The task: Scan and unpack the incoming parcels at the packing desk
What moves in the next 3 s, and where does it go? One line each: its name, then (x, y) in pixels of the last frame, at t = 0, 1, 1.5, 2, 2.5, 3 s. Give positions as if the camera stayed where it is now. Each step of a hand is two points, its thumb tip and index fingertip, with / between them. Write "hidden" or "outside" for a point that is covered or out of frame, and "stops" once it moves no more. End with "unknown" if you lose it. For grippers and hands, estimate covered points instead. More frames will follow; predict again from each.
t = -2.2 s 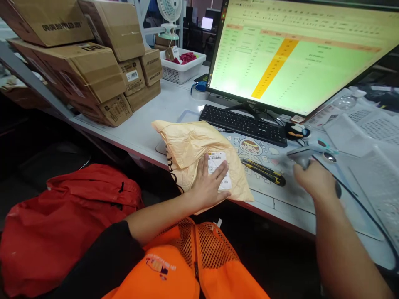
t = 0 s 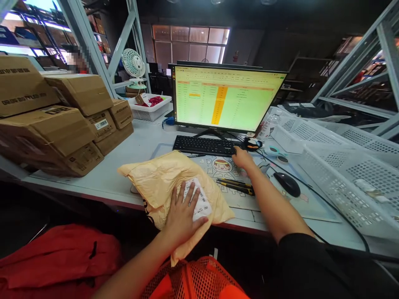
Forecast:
yellow plastic mailer bag: (176, 193) (181, 195) (182, 164) (190, 169) (182, 180) (172, 187)
black and yellow utility knife: (237, 186) (232, 184) (293, 158) (254, 145) (220, 154) (273, 148)
left hand: (203, 214)/(199, 189) (151, 194)/(162, 188) (178, 134)/(170, 137) (176, 151)/(168, 152) (177, 150)/(172, 146) (155, 160)/(151, 156)
right hand: (230, 156)/(233, 149) (233, 189)/(230, 179) (271, 138)/(262, 136) (238, 148)/(244, 153) (212, 158)/(216, 153) (246, 146)/(244, 146)

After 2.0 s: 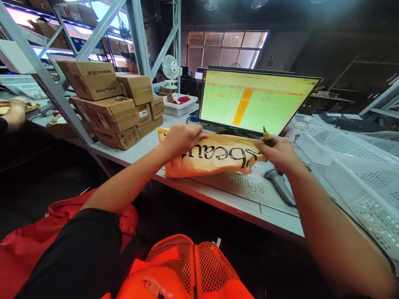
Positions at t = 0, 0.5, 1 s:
yellow plastic mailer bag: (209, 154) (202, 159) (195, 162)
black and yellow utility knife: (269, 141) (236, 141) (288, 148)
left hand: (201, 136)/(194, 137) (203, 135)/(199, 132) (186, 139)/(182, 137)
right hand: (254, 143)/(260, 149) (229, 145)/(233, 143) (263, 144)/(261, 145)

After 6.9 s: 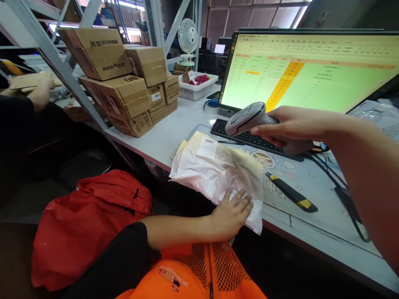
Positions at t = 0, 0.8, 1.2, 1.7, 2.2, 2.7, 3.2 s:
gray barcode scanner: hidden (275, 128) (220, 131) (249, 137) (307, 180) (314, 190) (314, 190)
white and cream plastic pouch: (215, 172) (126, 101) (141, 113) (145, 105) (202, 170) (201, 174) (191, 166)
white and cream plastic pouch: hidden (209, 175) (209, 175) (209, 175) (209, 175) (209, 175) (160, 169)
left hand: (242, 217)/(251, 203) (106, 110)/(105, 103) (128, 122)/(131, 116) (127, 114)/(130, 106) (227, 211)/(238, 191) (190, 189)/(213, 173) (191, 174)/(209, 171)

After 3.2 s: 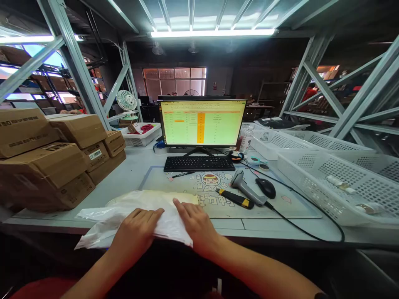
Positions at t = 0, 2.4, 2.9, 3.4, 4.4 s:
left hand: (143, 225)/(162, 211) (171, 162)/(173, 160) (174, 165)/(174, 162) stops
right hand: (179, 222)/(171, 202) (257, 185)/(261, 176) (261, 186)/(261, 173) (261, 186)/(260, 179) (262, 186)/(261, 181)

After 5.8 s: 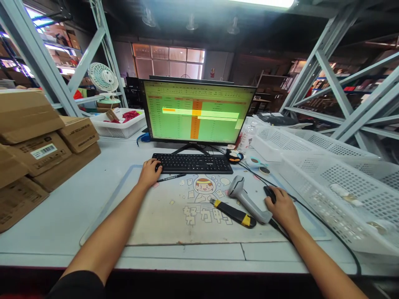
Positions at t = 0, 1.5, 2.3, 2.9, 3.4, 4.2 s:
left hand: (160, 166)/(161, 163) (172, 171)/(170, 162) (175, 172)/(169, 162) unknown
right hand: (268, 195)/(267, 187) (263, 195)/(259, 185) unknown

